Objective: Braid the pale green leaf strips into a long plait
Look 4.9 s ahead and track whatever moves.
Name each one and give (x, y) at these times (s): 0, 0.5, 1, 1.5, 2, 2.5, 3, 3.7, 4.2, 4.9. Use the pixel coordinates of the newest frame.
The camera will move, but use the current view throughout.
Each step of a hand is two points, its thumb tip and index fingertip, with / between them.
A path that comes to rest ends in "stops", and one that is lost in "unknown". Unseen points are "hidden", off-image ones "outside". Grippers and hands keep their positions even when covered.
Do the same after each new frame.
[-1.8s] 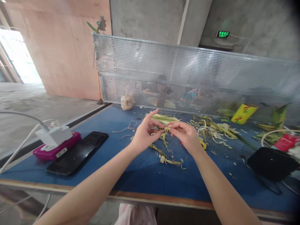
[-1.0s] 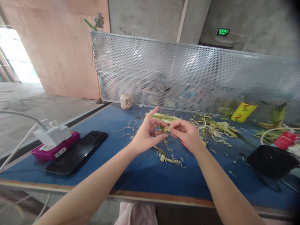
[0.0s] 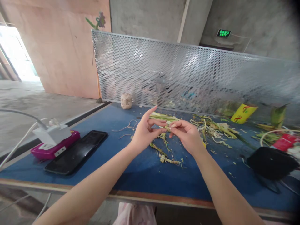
left hand: (166, 131)/(157, 107) (167, 130)/(157, 108) (166, 132)/(157, 109) (167, 130)/(151, 105) (165, 128)/(144, 103) (166, 129)/(145, 102) (168, 133)/(148, 104) (166, 127)/(153, 108) (166, 127)/(153, 110) (168, 134)/(156, 114)
right hand: (171, 129)/(173, 129) (171, 129)/(174, 129) (172, 127)/(174, 129) (172, 128)/(172, 129) (173, 130)/(170, 132) (172, 129)/(172, 131) (169, 131)/(174, 132) (169, 130)/(171, 126) (164, 132)/(162, 124) (166, 129)/(164, 131)

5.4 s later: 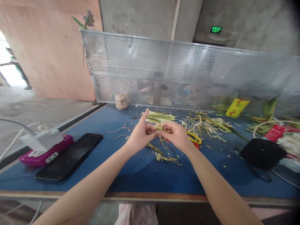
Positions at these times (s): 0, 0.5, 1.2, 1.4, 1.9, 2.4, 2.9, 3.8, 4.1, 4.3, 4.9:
left hand: (160, 133)/(148, 110) (163, 140)/(151, 117) (162, 133)/(152, 115) (160, 130)/(155, 115) (165, 139)/(158, 115) (159, 127)/(154, 115) (161, 132)/(158, 118) (162, 135)/(158, 116) (158, 125)/(153, 115) (159, 127)/(153, 116) (154, 124)/(146, 111)
right hand: (158, 132)/(158, 129) (156, 131)/(158, 131) (161, 125)/(159, 128) (159, 127)/(158, 129) (162, 125)/(162, 129) (162, 127)/(159, 121) (160, 127)/(166, 136) (166, 122)/(166, 130) (161, 130)/(165, 136) (158, 133)/(163, 138) (158, 138)/(163, 142)

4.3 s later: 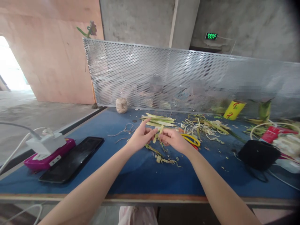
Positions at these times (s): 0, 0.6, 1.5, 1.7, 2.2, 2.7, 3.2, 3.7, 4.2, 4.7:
left hand: (159, 129)/(153, 120) (154, 126)/(146, 114) (161, 137)/(152, 117) (164, 140)/(154, 119) (167, 143)/(153, 119) (162, 138)/(150, 118) (156, 130)/(151, 116) (153, 128)/(147, 112) (153, 125)/(145, 114) (161, 138)/(155, 118)
right hand: (158, 135)/(162, 140) (158, 141)/(163, 144) (162, 130)/(166, 140) (163, 130)/(168, 138) (164, 127)/(168, 136) (163, 126)/(165, 136) (157, 138)/(159, 141) (157, 139)/(161, 144) (159, 136)/(163, 141) (162, 129)/(167, 137)

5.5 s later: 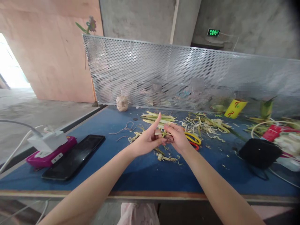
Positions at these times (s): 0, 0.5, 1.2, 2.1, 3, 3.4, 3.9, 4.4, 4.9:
pale green leaf braid: (164, 134) (160, 133) (160, 132) stops
left hand: (167, 141)/(161, 115) (158, 127)/(154, 115) (157, 128)/(155, 121) (161, 130)/(155, 117) (159, 135)/(156, 114) (158, 137)/(158, 116) (161, 137)/(155, 116) (162, 140)/(157, 116) (161, 136)/(154, 114)
right hand: (164, 125)/(168, 132) (161, 127)/(165, 135) (159, 126)/(166, 138) (157, 137)/(155, 127) (158, 136)/(160, 135) (158, 136)/(159, 136) (160, 131)/(160, 131) (159, 132)/(160, 133) (160, 131)/(156, 132)

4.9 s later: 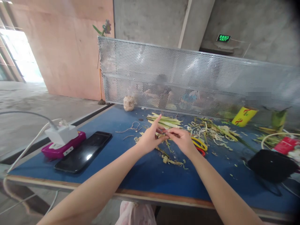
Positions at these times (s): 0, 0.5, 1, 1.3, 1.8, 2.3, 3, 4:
left hand: (168, 138)/(162, 116) (169, 135)/(163, 115) (168, 134)/(157, 114) (168, 133)/(160, 115) (164, 128)/(159, 117) (164, 126)/(162, 117) (167, 129)/(159, 116) (167, 132)/(160, 118)
right hand: (167, 132)/(163, 133) (168, 130)/(164, 130) (169, 130)/(168, 133) (169, 131)/(171, 139) (176, 127)/(174, 135) (166, 132)/(166, 138) (165, 133)/(164, 139) (164, 132)/(163, 129)

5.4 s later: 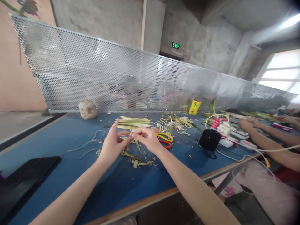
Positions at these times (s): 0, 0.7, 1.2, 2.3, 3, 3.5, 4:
left hand: (133, 138)/(119, 119) (135, 139)/(123, 119) (136, 139)/(123, 117) (132, 133)/(118, 117) (135, 138)/(121, 118) (131, 134)/(121, 119) (130, 132)/(124, 120)
right hand: (132, 135)/(133, 138) (135, 135)/(136, 138) (137, 134)/(139, 137) (132, 137)/(128, 133) (132, 138)/(131, 134) (131, 139)/(131, 140) (133, 136)/(135, 140)

